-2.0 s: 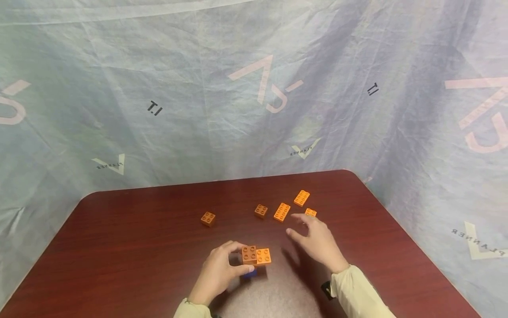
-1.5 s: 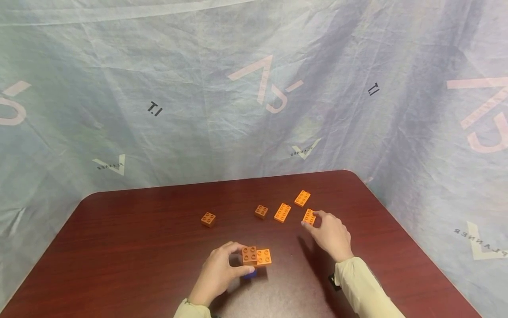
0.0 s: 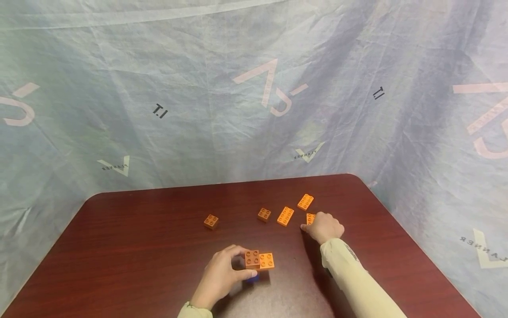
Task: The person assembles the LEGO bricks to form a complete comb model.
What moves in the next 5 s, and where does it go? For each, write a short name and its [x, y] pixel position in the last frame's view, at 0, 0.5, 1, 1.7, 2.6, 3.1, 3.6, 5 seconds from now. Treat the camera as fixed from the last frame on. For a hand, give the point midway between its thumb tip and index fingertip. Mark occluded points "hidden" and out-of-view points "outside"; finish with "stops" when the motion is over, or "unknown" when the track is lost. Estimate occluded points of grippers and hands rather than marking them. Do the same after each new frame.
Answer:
orange 2x4 LEGO plate: [311, 221] [310, 222] [309, 224] [306, 224] [280, 234] [263, 252] [260, 253] [259, 255]
right hand: [310, 229] [311, 231] [312, 229] [306, 227] [277, 235] [262, 254] [258, 257] [255, 260]

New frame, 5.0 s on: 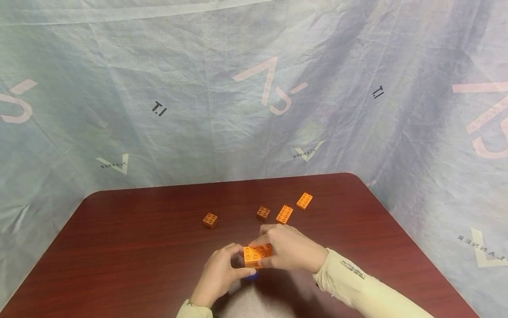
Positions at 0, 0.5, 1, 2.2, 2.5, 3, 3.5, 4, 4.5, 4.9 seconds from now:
left hand: [254, 266] [254, 265] [255, 265] [251, 265] [249, 265] [246, 262] [239, 247] [226, 236] [216, 225] [213, 222]

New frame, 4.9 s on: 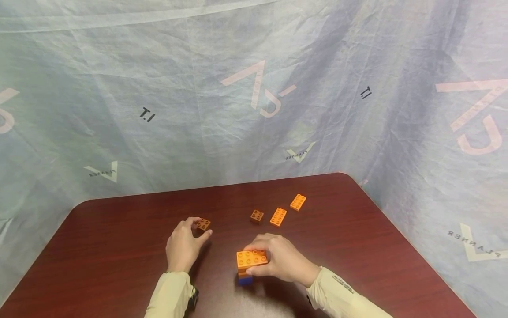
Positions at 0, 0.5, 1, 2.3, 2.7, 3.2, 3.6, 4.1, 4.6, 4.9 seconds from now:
brown 2x2 LEGO brick: [203, 225] [203, 225] [203, 225] [219, 219] [228, 217] [235, 222] [238, 233] [240, 244] [242, 250] [243, 252]
left hand: [206, 227] [202, 227] [202, 229] [218, 223] [227, 222] [234, 227] [237, 237] [240, 249] [242, 256] [242, 258]

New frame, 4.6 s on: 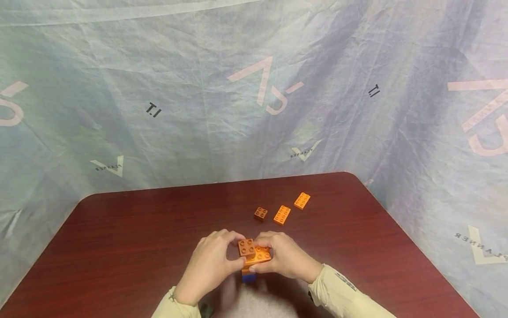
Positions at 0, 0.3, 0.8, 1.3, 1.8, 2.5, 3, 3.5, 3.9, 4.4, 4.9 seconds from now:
left hand: [246, 253] [246, 255] [246, 257] [247, 257] [245, 261] [252, 255] stops

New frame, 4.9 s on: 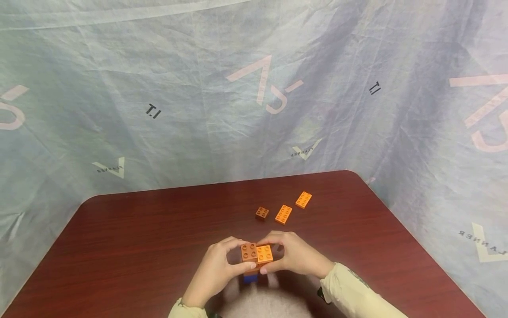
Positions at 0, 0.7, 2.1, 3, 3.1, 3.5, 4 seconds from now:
right hand: [258, 260] [288, 235] [289, 211] [290, 224] stops

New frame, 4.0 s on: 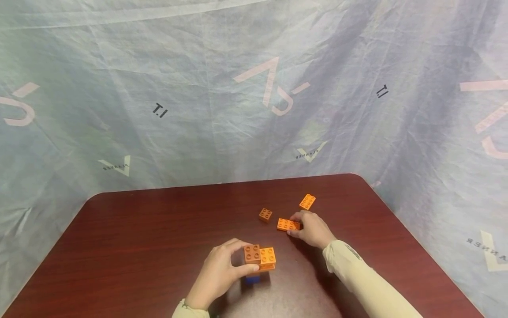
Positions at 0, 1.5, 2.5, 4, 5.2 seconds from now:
orange 2x4 LEGO plate: [288, 225] [265, 239] [260, 249] stops
right hand: [290, 227] [263, 242] [257, 251] [254, 254] [252, 255]

